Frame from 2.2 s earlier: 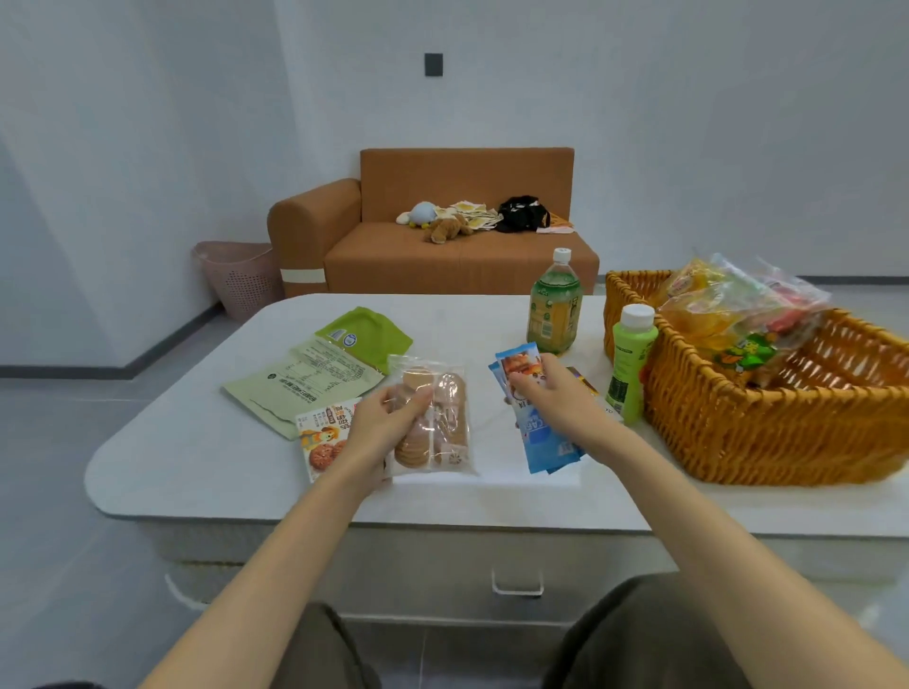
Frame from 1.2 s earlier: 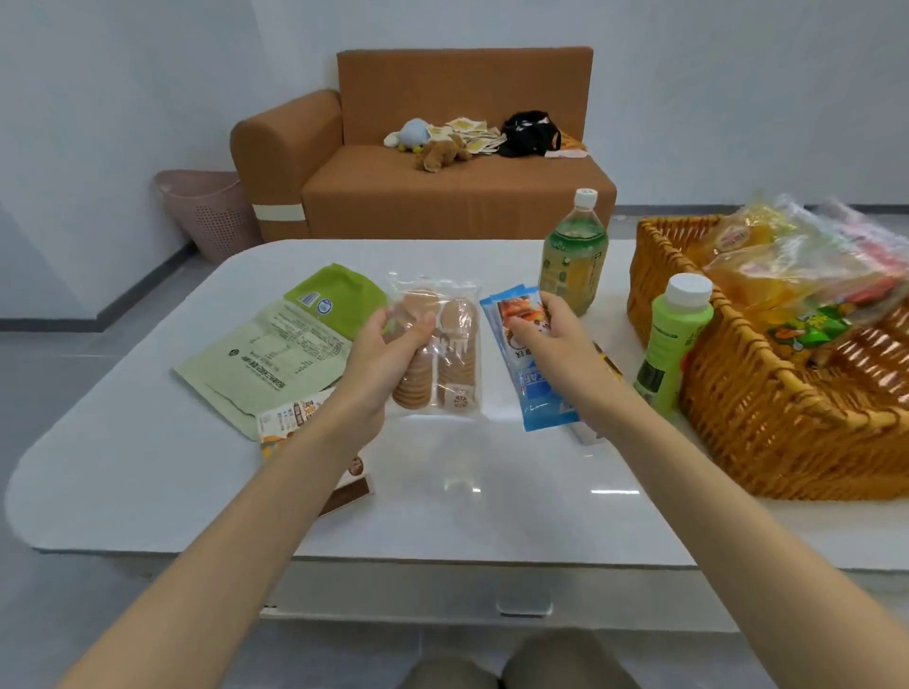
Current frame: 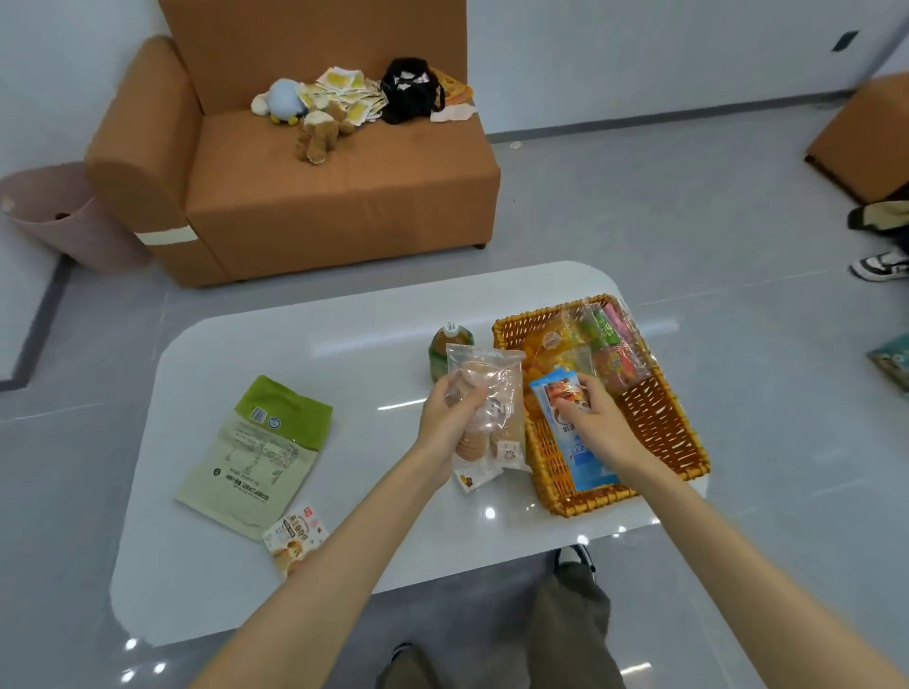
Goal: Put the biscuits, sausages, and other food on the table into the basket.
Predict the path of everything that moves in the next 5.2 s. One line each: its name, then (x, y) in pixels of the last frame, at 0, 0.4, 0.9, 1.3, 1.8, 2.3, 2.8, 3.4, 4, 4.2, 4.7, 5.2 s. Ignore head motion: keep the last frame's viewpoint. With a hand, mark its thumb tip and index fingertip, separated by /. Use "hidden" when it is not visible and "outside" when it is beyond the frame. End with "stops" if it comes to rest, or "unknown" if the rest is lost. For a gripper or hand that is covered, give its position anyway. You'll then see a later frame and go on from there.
clear pack of round brown biscuits: (487, 412) (587, 415) (570, 451) (569, 454) stops
blue snack packets: (575, 430) (652, 428) (620, 457) (604, 467) (599, 464) (597, 467) (585, 469) (594, 457) stops
white cookie box: (297, 541) (297, 541) (297, 541) (297, 541) (297, 541) (297, 541) (297, 541) (297, 541) (297, 541) (297, 541) (304, 538) (381, 507)
brown, white and purple biscuit box: (473, 475) (473, 475) (473, 475) (473, 475) (473, 475) (473, 475) (473, 475) (473, 475) (473, 475) (473, 475) (470, 446) (422, 475)
left hand: (487, 385)/(472, 371) (588, 394)/(560, 391) (567, 437)/(555, 439) (572, 453)/(535, 439) (569, 470)/(565, 433) (569, 467)/(563, 432) (576, 473)/(564, 438) (584, 437)/(574, 418) (434, 485)/(419, 465) (376, 511)/(353, 487) (349, 534)/(293, 519) (381, 507)/(342, 491)
right hand: (555, 395)/(560, 376) (638, 390)/(640, 384) (612, 428)/(611, 423) (598, 437)/(601, 431) (595, 434)/(594, 430) (598, 437)/(605, 434) (593, 458)/(593, 441) (606, 442)/(594, 427) (498, 446)/(486, 435) (451, 475)/(447, 451) (451, 490)/(453, 435) (412, 502)/(407, 476)

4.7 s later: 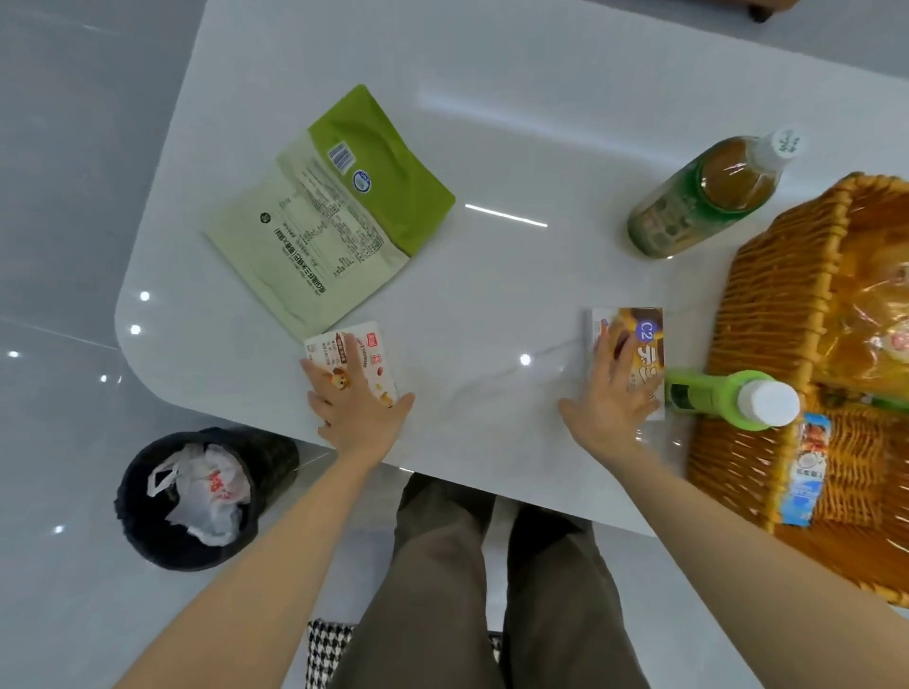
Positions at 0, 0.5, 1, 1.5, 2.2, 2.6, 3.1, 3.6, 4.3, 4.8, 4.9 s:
white cookie box: (352, 367) (466, 381) (500, 387) (566, 392) (548, 384) (672, 351) outside outside (884, 493) (901, 489) (894, 486)
brown, white and purple biscuit box: (631, 361) (545, 371) (565, 364) (552, 344) (546, 313) (731, 216) hidden hidden outside hidden hidden
left hand: (411, 393)/(346, 339) (469, 384)/(423, 334) (476, 388)/(462, 349) (547, 392)/(527, 362) (536, 376)/(514, 351) (674, 350)/(606, 300) outside outside outside/(886, 471) outside/(879, 462) outside/(879, 459)
right hand: (569, 403)/(614, 334) (516, 404)/(522, 361) (524, 393)/(537, 363) (589, 395)/(603, 360) (565, 385)/(562, 374) (742, 371)/(720, 337) outside outside outside outside outside

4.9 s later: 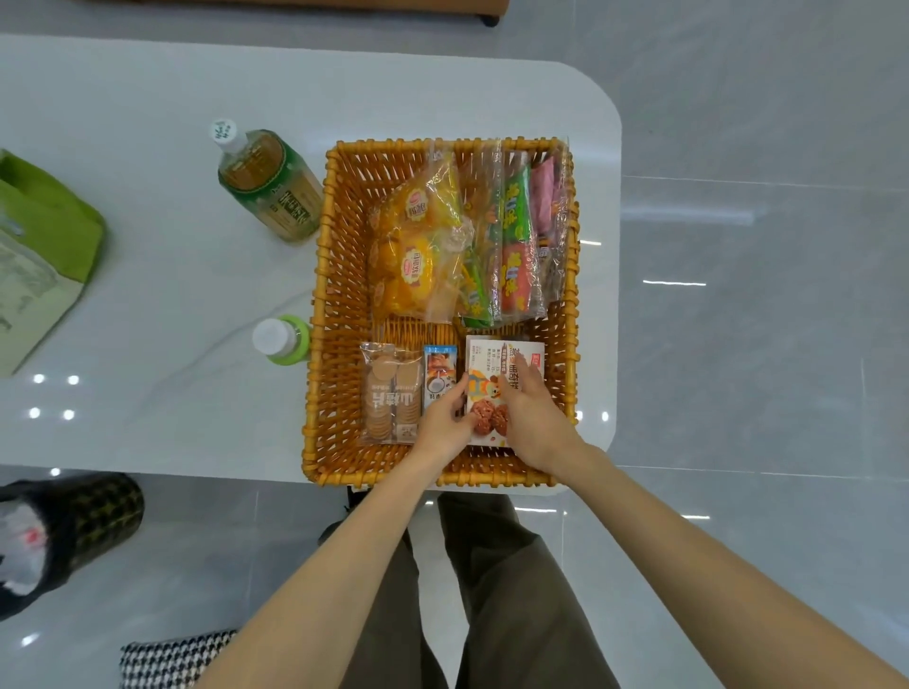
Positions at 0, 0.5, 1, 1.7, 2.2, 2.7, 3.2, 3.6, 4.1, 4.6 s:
light green bottle with white cap: (283, 338) (283, 338) (283, 338) (283, 338) (276, 340) (337, 315) (438, 353) (418, 331) stops
left hand: (474, 410)/(465, 370) (476, 412)/(460, 383) (456, 404)/(450, 372) (112, 279)/(129, 242) (124, 278)/(150, 255) (283, 329)/(294, 258) (389, 361)/(399, 321) (401, 373)/(403, 322) (399, 368)/(410, 316) (392, 376)/(398, 321)
right hand: (500, 412)/(501, 360) (479, 405)/(492, 336) (487, 391)/(480, 346) (223, 241)/(216, 207) (260, 348)/(258, 316) (383, 293)/(397, 286) (478, 349)/(489, 344) (467, 335)/(486, 322) (478, 328)/(490, 323) (449, 372)/(466, 323)

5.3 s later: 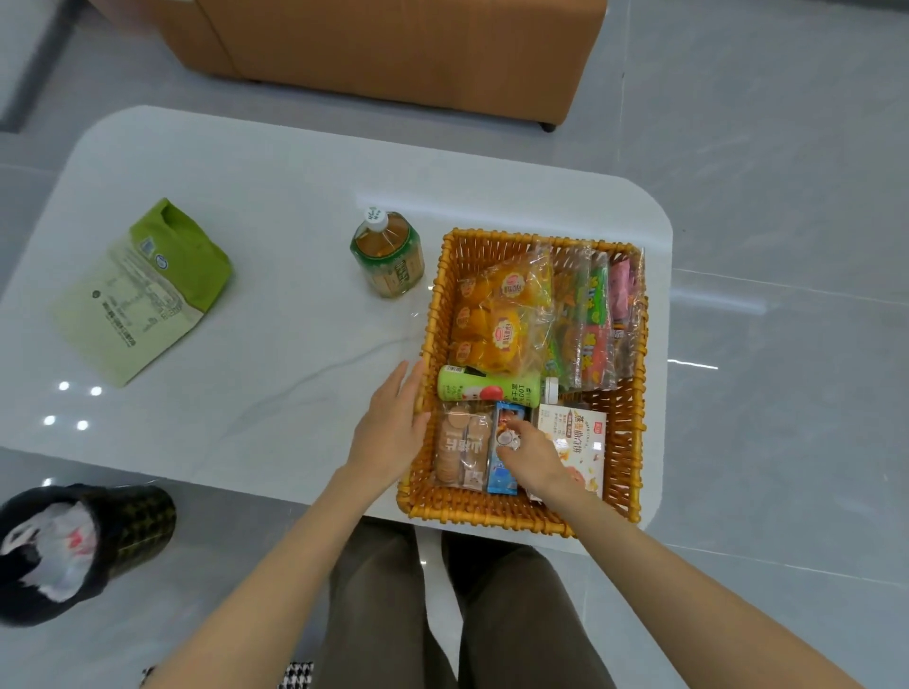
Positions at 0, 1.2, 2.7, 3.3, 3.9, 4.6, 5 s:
two-tone green snack pouch: (143, 290) (143, 290) (143, 290) (175, 313) (215, 338) (224, 313) (195, 302)
left hand: (429, 405)/(419, 353) (425, 405)/(420, 354) (80, 356)/(79, 363) (36, 326)/(71, 323) (142, 353)/(148, 345) (149, 320)/(125, 340) (83, 289)/(86, 288)
right hand: (502, 442)/(502, 421) (599, 443)/(610, 407) (143, 341)/(169, 341) (217, 330)/(238, 321) (268, 367)/(252, 340) (259, 333)/(272, 343) (223, 314)/(239, 309)

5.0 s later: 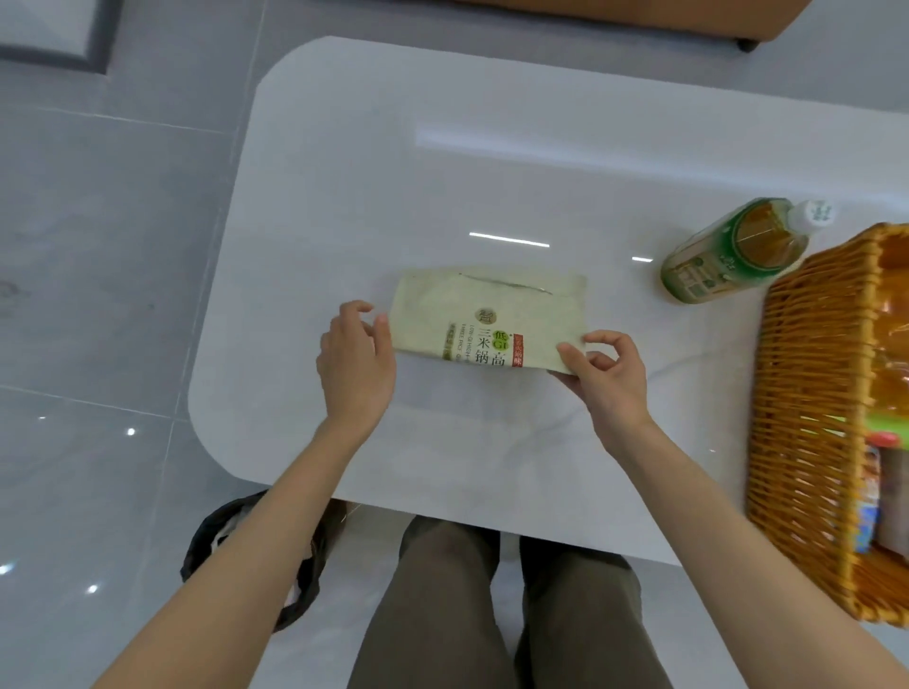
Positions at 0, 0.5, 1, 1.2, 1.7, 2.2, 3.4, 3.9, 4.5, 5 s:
clear pack of round brown biscuits: (831, 506) (831, 506) (831, 506) (831, 506) (831, 506) (831, 506) (880, 516) outside outside outside
blue snack packets: (866, 499) (866, 499) (866, 499) (866, 499) (866, 499) (886, 500) outside outside outside outside
two-tone green snack pouch: (489, 321) (575, 393) (735, 482) (766, 512) (798, 512) (788, 500) (801, 504) (845, 504) outside outside
left hand: (383, 315)/(370, 309) (532, 440)/(596, 378) (763, 536)/(798, 455) (810, 555)/(801, 490) (836, 502)/(810, 528) (802, 486)/(808, 520) (821, 493)/(835, 538) (896, 515)/(897, 554) outside outside
right hand: (562, 346)/(583, 341) (682, 402)/(693, 388) outside outside outside (858, 514)/(854, 489) (848, 506)/(849, 496) outside outside outside

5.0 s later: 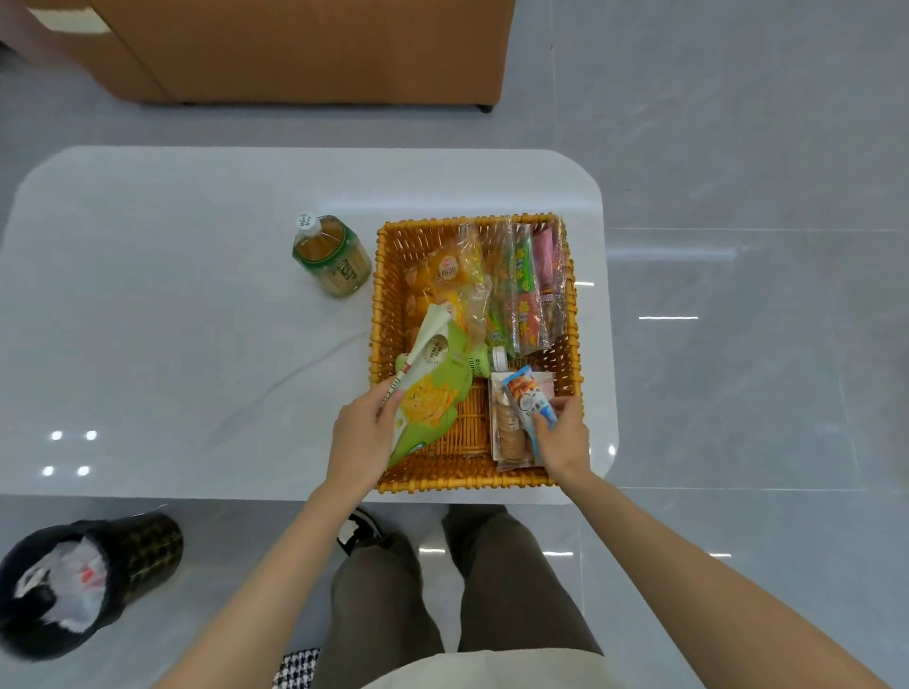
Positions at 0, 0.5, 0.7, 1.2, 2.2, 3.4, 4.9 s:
blue snack packets: (531, 402) (507, 399) stops
light green bottle with white cap: (479, 362) (479, 362) (479, 362) (479, 362) (469, 363) (484, 381) (469, 356)
two-tone green snack pouch: (429, 384) (400, 385) (410, 387) (425, 398) (420, 408) (418, 403) (419, 392)
left hand: (400, 386)/(412, 389) (369, 383)/(384, 388) (388, 394)/(393, 374) (434, 432)/(417, 379) (396, 396)/(411, 382) (406, 378)/(407, 353) (399, 380)/(383, 345)
right hand: (535, 409)/(548, 402) (500, 396)/(493, 380) (456, 405)/(440, 376) (454, 428)/(439, 401) (495, 373)/(498, 340) (472, 389)/(487, 364) (463, 361)/(460, 328)

